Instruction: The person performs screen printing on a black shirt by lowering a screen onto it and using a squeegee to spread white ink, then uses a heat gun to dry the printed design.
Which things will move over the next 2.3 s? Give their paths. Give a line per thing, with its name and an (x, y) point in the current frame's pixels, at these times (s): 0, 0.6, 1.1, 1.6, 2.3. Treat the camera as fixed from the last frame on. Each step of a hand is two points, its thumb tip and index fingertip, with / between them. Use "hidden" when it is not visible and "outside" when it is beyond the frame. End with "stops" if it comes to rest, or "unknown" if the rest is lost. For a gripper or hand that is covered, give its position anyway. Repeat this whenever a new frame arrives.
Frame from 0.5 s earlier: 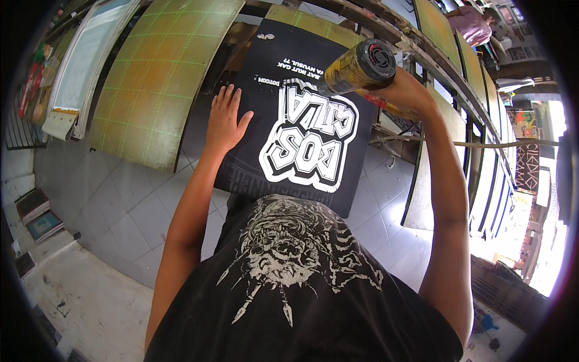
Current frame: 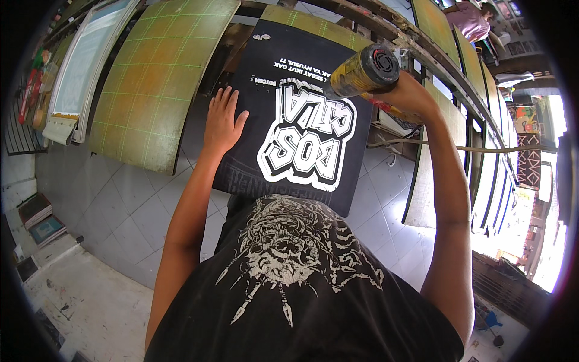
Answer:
yellow and black heat gun: (368, 73) (377, 77) (382, 80) (389, 82) (391, 74)
right hand: (370, 96)/(367, 77) (379, 102)/(376, 81) (383, 106)/(382, 85) (388, 105)/(387, 88) (388, 94)/(388, 79)

